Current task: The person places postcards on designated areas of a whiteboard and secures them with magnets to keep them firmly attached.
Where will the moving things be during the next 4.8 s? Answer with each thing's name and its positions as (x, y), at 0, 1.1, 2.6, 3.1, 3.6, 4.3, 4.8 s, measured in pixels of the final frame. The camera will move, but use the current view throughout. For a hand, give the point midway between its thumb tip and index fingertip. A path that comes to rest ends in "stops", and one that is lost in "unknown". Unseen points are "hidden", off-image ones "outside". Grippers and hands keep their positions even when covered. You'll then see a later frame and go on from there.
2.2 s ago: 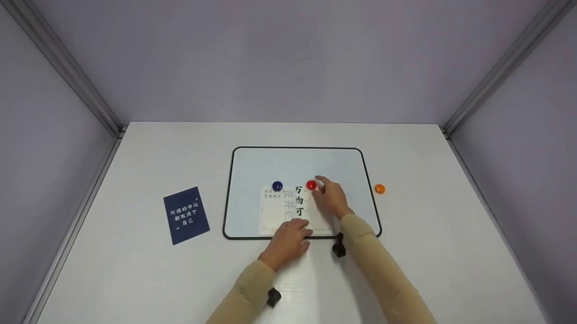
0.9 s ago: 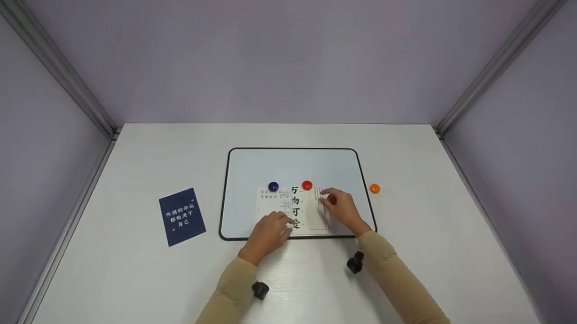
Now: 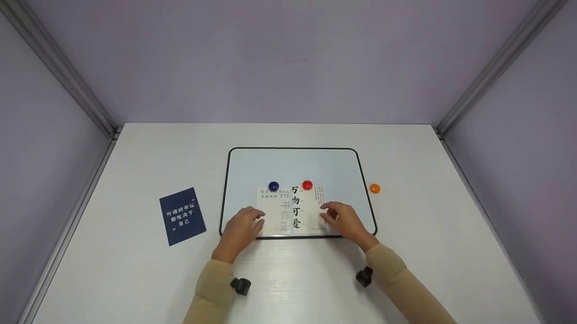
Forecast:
left hand: (265, 217) (234, 212) (191, 216) (178, 222) (174, 227) stops
right hand: (321, 211) (319, 232) unknown

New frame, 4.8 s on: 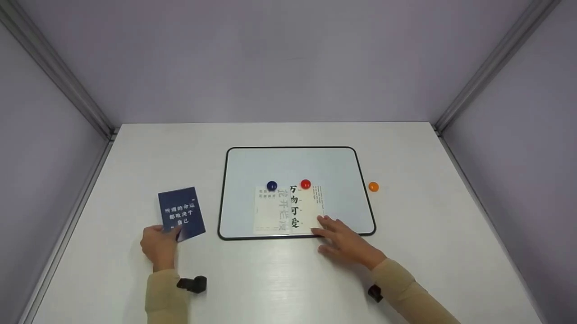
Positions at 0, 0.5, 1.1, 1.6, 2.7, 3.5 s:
dark blue postcard: (181, 215) (181, 215) (185, 211) (191, 208) (215, 206) hidden
left hand: (171, 227) (171, 224) (177, 221) (182, 218) (207, 217) unknown
right hand: (316, 237) (316, 239) (317, 239) (319, 234) (327, 228) unknown

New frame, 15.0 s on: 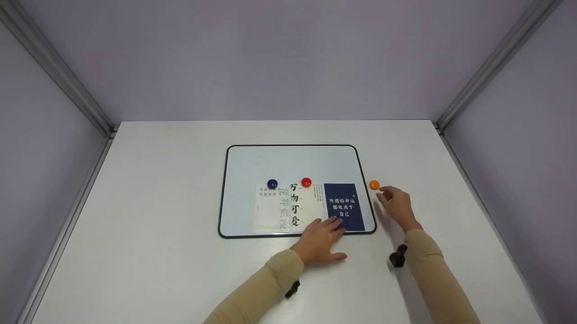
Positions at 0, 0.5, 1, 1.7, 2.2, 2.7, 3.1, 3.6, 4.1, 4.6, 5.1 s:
orange round magnet: (374, 184) (374, 184) (374, 184) (374, 185) (374, 185) (375, 185) (374, 184) (372, 182) (367, 180) (363, 179) (359, 179)
right hand: (378, 191) (379, 188) (378, 185) (377, 185) (377, 185) (375, 184) (375, 183) (373, 181) (367, 179) (363, 178) (359, 177)

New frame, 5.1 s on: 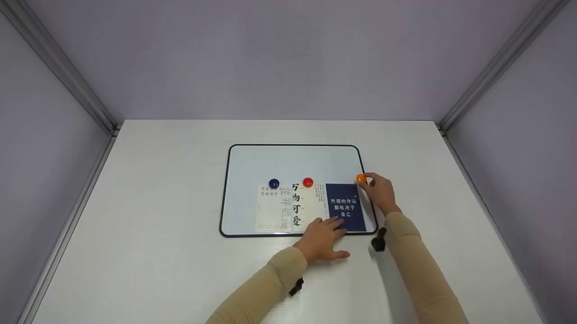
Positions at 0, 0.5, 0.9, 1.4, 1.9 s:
orange round magnet: (361, 179) (354, 179) (348, 180) (345, 180) (343, 181)
right hand: (361, 178) (354, 177) (349, 178) (345, 180) (343, 181)

